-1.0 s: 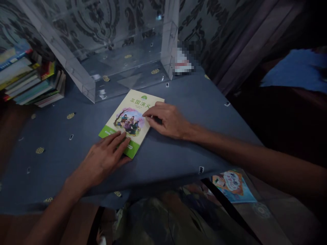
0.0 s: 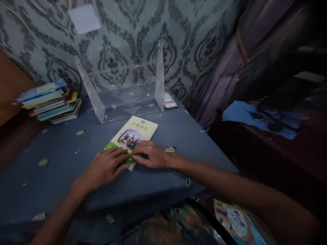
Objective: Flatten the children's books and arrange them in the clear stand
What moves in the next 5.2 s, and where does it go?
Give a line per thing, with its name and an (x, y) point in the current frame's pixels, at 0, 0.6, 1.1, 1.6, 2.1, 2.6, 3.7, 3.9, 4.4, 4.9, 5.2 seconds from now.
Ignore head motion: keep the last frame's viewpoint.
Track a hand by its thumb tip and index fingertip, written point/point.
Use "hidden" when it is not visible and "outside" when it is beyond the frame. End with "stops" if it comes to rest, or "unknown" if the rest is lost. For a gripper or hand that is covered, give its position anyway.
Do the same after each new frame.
cream and green children's book: (132, 140) (133, 142) (132, 145) (128, 147) (125, 143) (128, 138) (136, 140) (138, 139) (138, 135) (139, 131) (140, 131)
left hand: (128, 164)/(131, 157) (132, 133)/(129, 130) (131, 131)/(125, 132) (126, 127)/(126, 131) (149, 144)/(145, 138) (147, 140)/(148, 135) (123, 132)/(121, 131) (122, 128)/(122, 128) (123, 124)/(123, 126) (152, 155)/(153, 145) (148, 151)/(154, 145)
right hand: (133, 157)/(130, 159) (148, 133)/(147, 133) (150, 132)/(147, 131) (155, 126)/(150, 126) (153, 127)/(149, 128) (158, 119)/(153, 119) (145, 125)/(140, 123) (143, 124)/(139, 120) (144, 123)/(139, 122) (151, 131)/(144, 132) (151, 131)/(145, 133)

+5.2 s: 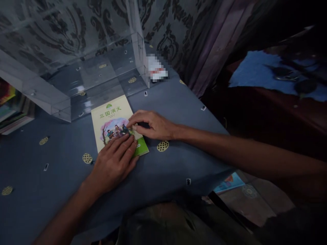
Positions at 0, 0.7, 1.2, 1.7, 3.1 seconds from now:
cream and green children's book: (117, 129) (117, 129) (119, 132) (118, 135) (102, 107)
left hand: (134, 154)/(140, 144) (126, 144)/(127, 135) (113, 134)/(111, 123) (91, 125)/(87, 118) unknown
right hand: (133, 127)/(125, 130) (137, 150)/(122, 125) (124, 115)/(118, 107) (123, 131)/(119, 118) (126, 107)/(114, 95)

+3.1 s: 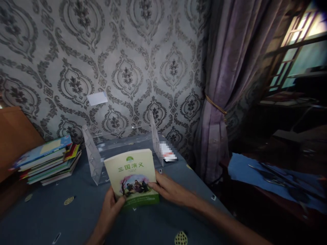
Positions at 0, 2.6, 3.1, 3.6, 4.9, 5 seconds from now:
cream and green children's book: (133, 180) (135, 106) stops
right hand: (148, 184)/(141, 172) (148, 105)/(147, 105) (149, 105)/(147, 105) (154, 106)/(151, 105) (146, 195)/(139, 195) (145, 195)/(139, 195)

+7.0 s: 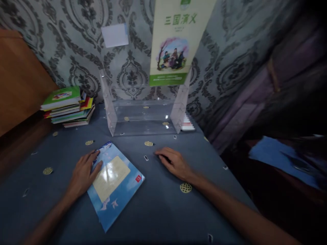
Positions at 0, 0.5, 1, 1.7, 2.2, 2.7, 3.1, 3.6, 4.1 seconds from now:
blue book with yellow text panel: (112, 180) (149, 184) (182, 178) stops
left hand: (100, 161)/(100, 151) (135, 160)/(136, 150) (165, 154)/(165, 145) (150, 146)/(156, 144) (148, 147)/(155, 144) (146, 146)/(152, 135) (146, 147)/(153, 137) (151, 148)/(156, 148) (153, 148)/(156, 148)
right hand: (160, 155)/(154, 155) (165, 153)/(158, 151) (184, 144)/(176, 142) (174, 149)/(169, 142) (175, 149)/(172, 143) (158, 156)/(149, 151) (174, 149)/(167, 146) (179, 143)/(171, 141) (179, 144)/(172, 141)

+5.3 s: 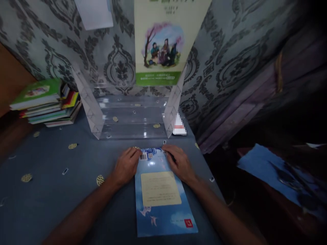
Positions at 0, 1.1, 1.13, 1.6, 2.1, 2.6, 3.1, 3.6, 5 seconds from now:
blue book with yellow text panel: (160, 188) (160, 181) (160, 181) (160, 182) (160, 182) (159, 183) (159, 183) (159, 184) (160, 189)
left hand: (137, 156)/(143, 156) (138, 155)/(143, 154) (138, 155)/(143, 154) (137, 155)/(142, 154) (135, 155)/(143, 155) (136, 156)/(143, 155) (136, 155)/(143, 155) (136, 156)/(142, 154) (143, 161)/(148, 156)
right hand: (167, 153)/(159, 149) (166, 150)/(159, 147) (166, 150)/(159, 147) (165, 151)/(159, 147) (166, 151)/(159, 148) (165, 151)/(159, 150) (165, 152)/(159, 150) (161, 156)/(154, 152) (173, 148)/(167, 144)

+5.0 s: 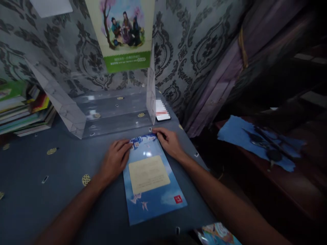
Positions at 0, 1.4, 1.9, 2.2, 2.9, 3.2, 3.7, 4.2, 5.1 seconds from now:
blue book with yellow text panel: (149, 175) (148, 167) (149, 166) (147, 166) (147, 166) (148, 166) (147, 167) (148, 169) (137, 175)
left hand: (129, 151)/(134, 146) (127, 147)/(133, 143) (126, 148)/(133, 143) (127, 148)/(133, 144) (146, 146)/(154, 139) (145, 146)/(152, 141) (142, 146)/(149, 142) (147, 160)/(154, 153) (135, 160)/(140, 152)
right hand: (158, 134)/(151, 131) (156, 137)/(149, 132) (156, 138)/(149, 134) (157, 137)/(150, 134) (157, 136)/(149, 133) (158, 136)/(149, 133) (158, 136)/(149, 133) (160, 144)/(152, 139) (165, 203)/(152, 176)

